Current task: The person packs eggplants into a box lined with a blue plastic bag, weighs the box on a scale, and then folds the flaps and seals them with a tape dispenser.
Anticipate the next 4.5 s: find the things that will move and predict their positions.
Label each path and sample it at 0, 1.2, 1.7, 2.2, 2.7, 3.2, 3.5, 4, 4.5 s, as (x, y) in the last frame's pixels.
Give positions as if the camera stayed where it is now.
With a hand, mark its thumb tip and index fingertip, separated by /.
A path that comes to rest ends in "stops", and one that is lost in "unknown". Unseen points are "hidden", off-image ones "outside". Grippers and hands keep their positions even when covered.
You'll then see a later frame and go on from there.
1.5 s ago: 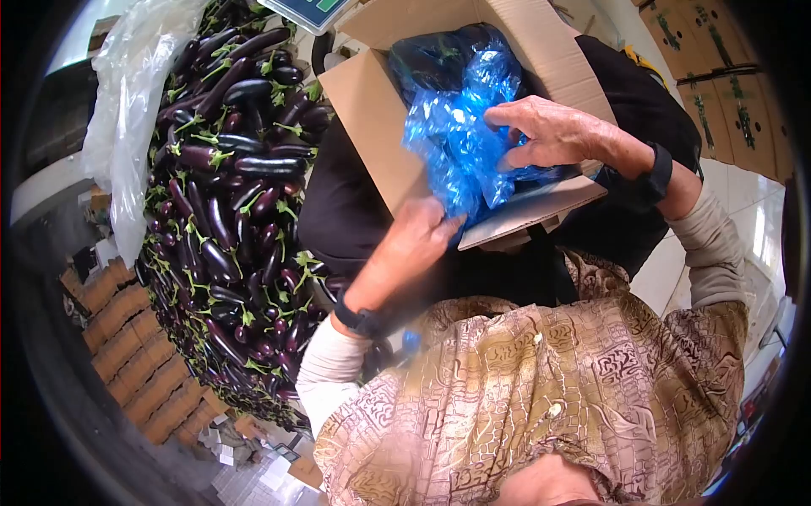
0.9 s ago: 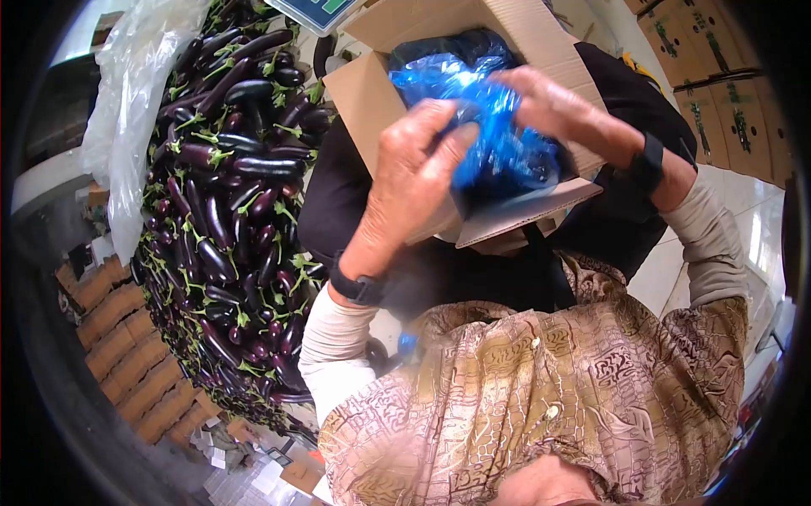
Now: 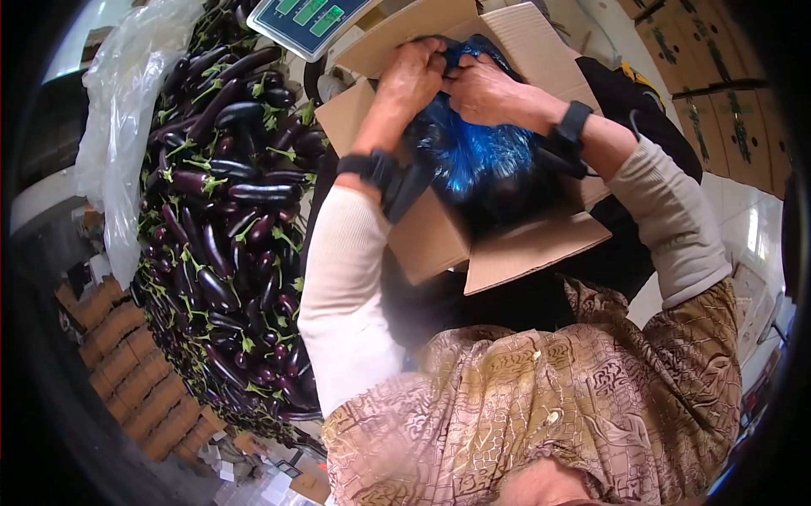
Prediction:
blue plastic bag: (474, 133) (473, 130) (471, 140) (471, 140) (482, 143) (499, 154) (500, 157) (517, 198) (531, 150)
left hand: (442, 58)/(440, 44) (397, 51)/(393, 24) (388, 54)/(383, 19) (370, 68)/(355, 36) (417, 133)/(403, 104) (417, 138)/(409, 113) (484, 176)/(482, 144) (521, 233)/(526, 210) (513, 196)/(495, 137)
right hand: (461, 107)/(456, 96) (419, 135)/(418, 103) (427, 161)/(416, 115) (435, 167)/(421, 133) (496, 124)/(483, 114) (595, 173)/(599, 167) (566, 161)/(568, 147) (609, 403)/(620, 381) (694, 209)/(693, 198)

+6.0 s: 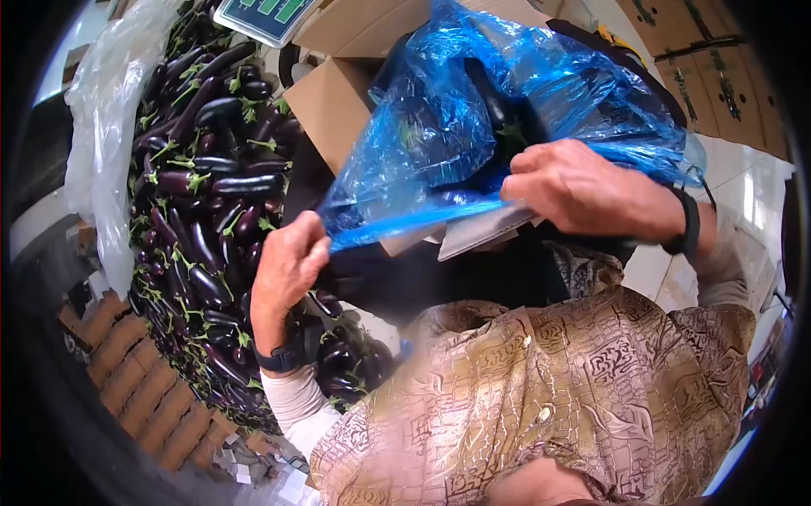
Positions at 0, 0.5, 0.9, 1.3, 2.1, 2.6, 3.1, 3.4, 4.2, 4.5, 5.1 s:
blue plastic bag: (488, 120) (523, 149) (490, 152) (486, 150) (493, 176) (494, 164) (493, 153) (495, 153) (501, 150) (502, 150) (509, 151)
dark purple eggplant with green stem: hidden (441, 169) (441, 169) (457, 173) (476, 111) (463, 148) (467, 179) (475, 180) (484, 170) (487, 168) (495, 174)
left hand: (335, 243)/(330, 241) (382, 131)/(389, 124) (352, 111)/(350, 69) (413, 163)/(438, 133) (479, 174)/(473, 92) (454, 119)/(463, 96) (478, 188)/(483, 172) (479, 201)/(507, 158) (502, 167)/(521, 120) (526, 175)/(532, 145) (543, 156)/(525, 154)
right hand: (529, 209)/(519, 190) (548, 302)/(535, 293) (503, 283)/(484, 276) (501, 276)/(483, 273) (486, 263)/(464, 259) (487, 267)/(465, 265) (499, 273)/(481, 270) (496, 267)/(479, 268) (495, 273)/(475, 270) (485, 262)/(468, 255) (491, 264)/(476, 259)

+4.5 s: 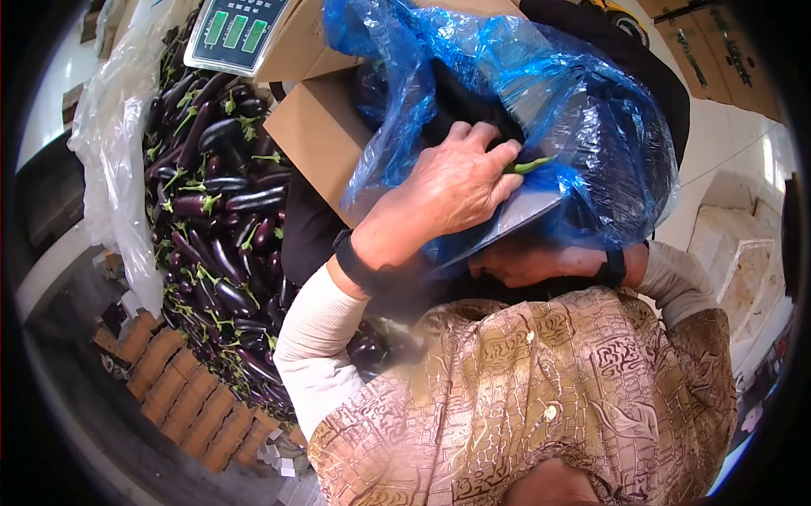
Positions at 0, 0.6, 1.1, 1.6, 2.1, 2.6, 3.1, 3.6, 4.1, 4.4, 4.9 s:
dark purple eggplant with green stem: (466, 175) (471, 183) (464, 188) (466, 183) (477, 181) (471, 185) (484, 165) (465, 161) (457, 163) (476, 162) (490, 167)
left hand: (507, 178)/(513, 144) (519, 159)/(503, 157) (518, 144)/(510, 155) (516, 120)/(509, 113) (526, 130)/(517, 131) (513, 119)/(511, 115) (469, 180)/(481, 145) (474, 205)/(462, 128) (472, 196)/(427, 127) (476, 199)/(450, 129) (486, 197)/(476, 139)
right hand: (490, 256)/(473, 250) (490, 264)/(476, 258) (496, 268)/(480, 269) (504, 264)/(486, 263) (553, 309)/(536, 301) (533, 164)/(537, 162) (529, 154)/(531, 145) (521, 129)/(505, 121) (477, 95)/(494, 96) (491, 103)/(509, 103) (504, 128)/(487, 119)

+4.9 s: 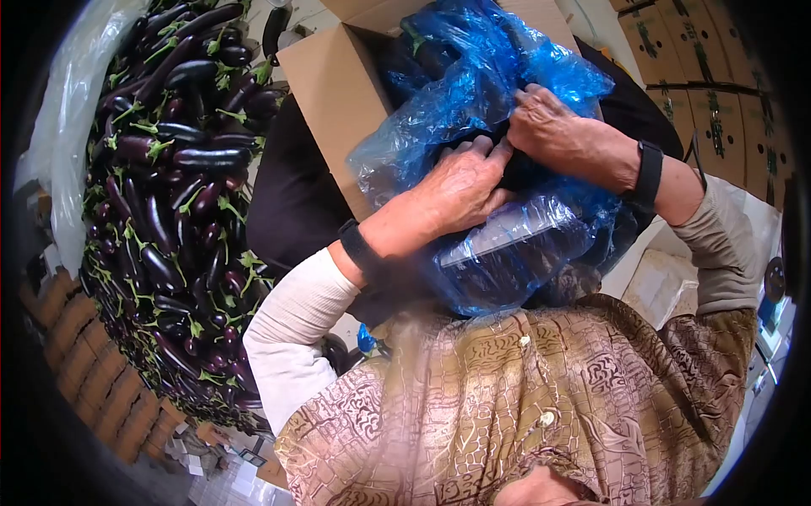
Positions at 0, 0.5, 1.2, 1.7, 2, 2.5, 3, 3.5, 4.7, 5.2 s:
blue plastic bag: (501, 152) (501, 152) (488, 158) (496, 145) (501, 146) (493, 142) (496, 139) (459, 124) (446, 89) (442, 77)
dark purple eggplant with green stem: (504, 170) (495, 175) (484, 172) (484, 172) hidden hidden hidden hidden hidden hidden
left hand: (501, 197)/(506, 139) (484, 196)/(501, 153) (392, 106)/(384, 66) (463, 146)/(461, 118) (473, 188)/(479, 155) (469, 182)/(481, 163) (455, 176)/(459, 168) (371, 201)/(343, 127) (345, 22)/(346, 11) (396, 62)/(399, 42)
right hand: (535, 137)/(521, 124) (534, 152)/(525, 144) (554, 122)/(542, 71) (423, 48)/(421, 30) (423, 59)/(409, 24) (409, 45)/(403, 20) (421, 44)/(416, 25) (563, 106)/(536, 43) (420, 28)/(407, 20) (467, 41)/(448, 8)

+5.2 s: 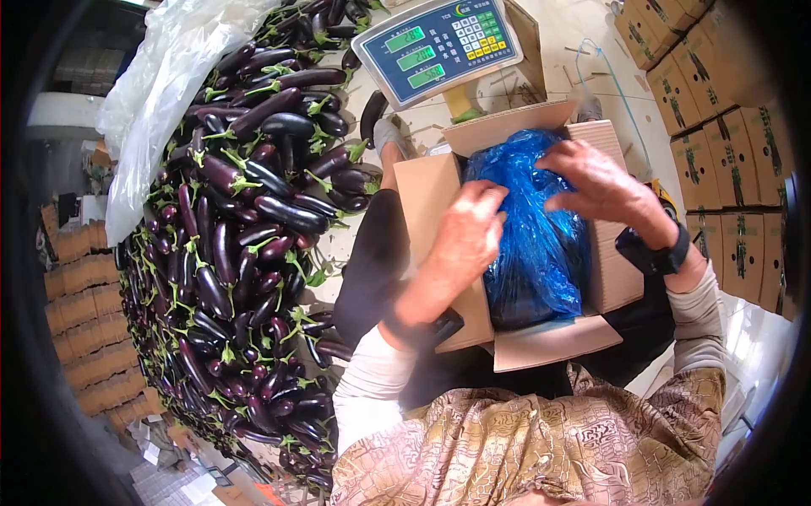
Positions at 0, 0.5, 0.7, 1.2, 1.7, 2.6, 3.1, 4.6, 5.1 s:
cardboard box: (525, 230) (525, 230) (525, 230) (530, 232) (539, 227) (525, 228) (524, 252) (525, 245) (532, 253)
left hand: (497, 209)/(501, 191) (434, 191)/(386, 156) (422, 208)/(389, 189) (454, 247)/(460, 238) (458, 249)/(464, 230) (475, 132)/(476, 82) (517, 193)/(514, 173) (508, 238)/(505, 178) (471, 215)/(443, 172)
right hand: (551, 198)/(542, 165) (574, 165)/(569, 133) (627, 173)/(635, 142) (623, 237)/(625, 233) (643, 242)/(645, 232) (567, 249)/(559, 208) (542, 248)/(525, 217) (542, 249)/(570, 187) (548, 244)/(572, 187)

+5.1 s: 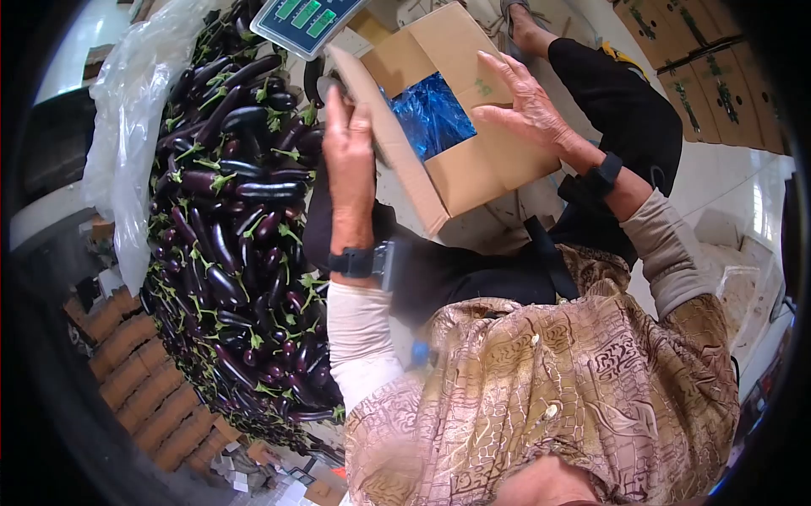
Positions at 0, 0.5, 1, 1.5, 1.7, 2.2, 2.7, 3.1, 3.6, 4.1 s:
cardboard box: (444, 119) (462, 109) (463, 112) (459, 119) (455, 117) (453, 115) (460, 125) (460, 124) (459, 123) (463, 103)
left hand: (366, 105)/(342, 85) (464, 101)/(422, 70) (464, 93)/(422, 69) (468, 104)/(424, 66) (455, 128)/(426, 66) (419, 141)/(429, 75) (434, 138)/(422, 79) (439, 128)/(420, 67) (452, 129)/(426, 62) (453, 95)/(433, 42)
right hand: (478, 115)/(480, 55) (481, 106)/(483, 56) (483, 99)/(482, 55) (507, 123)/(466, 83) (508, 122)/(450, 77) (499, 78)/(440, 57) (474, 79)/(418, 22) (480, 81)/(421, 20) (473, 89)/(434, 29) (468, 70)/(424, 19)

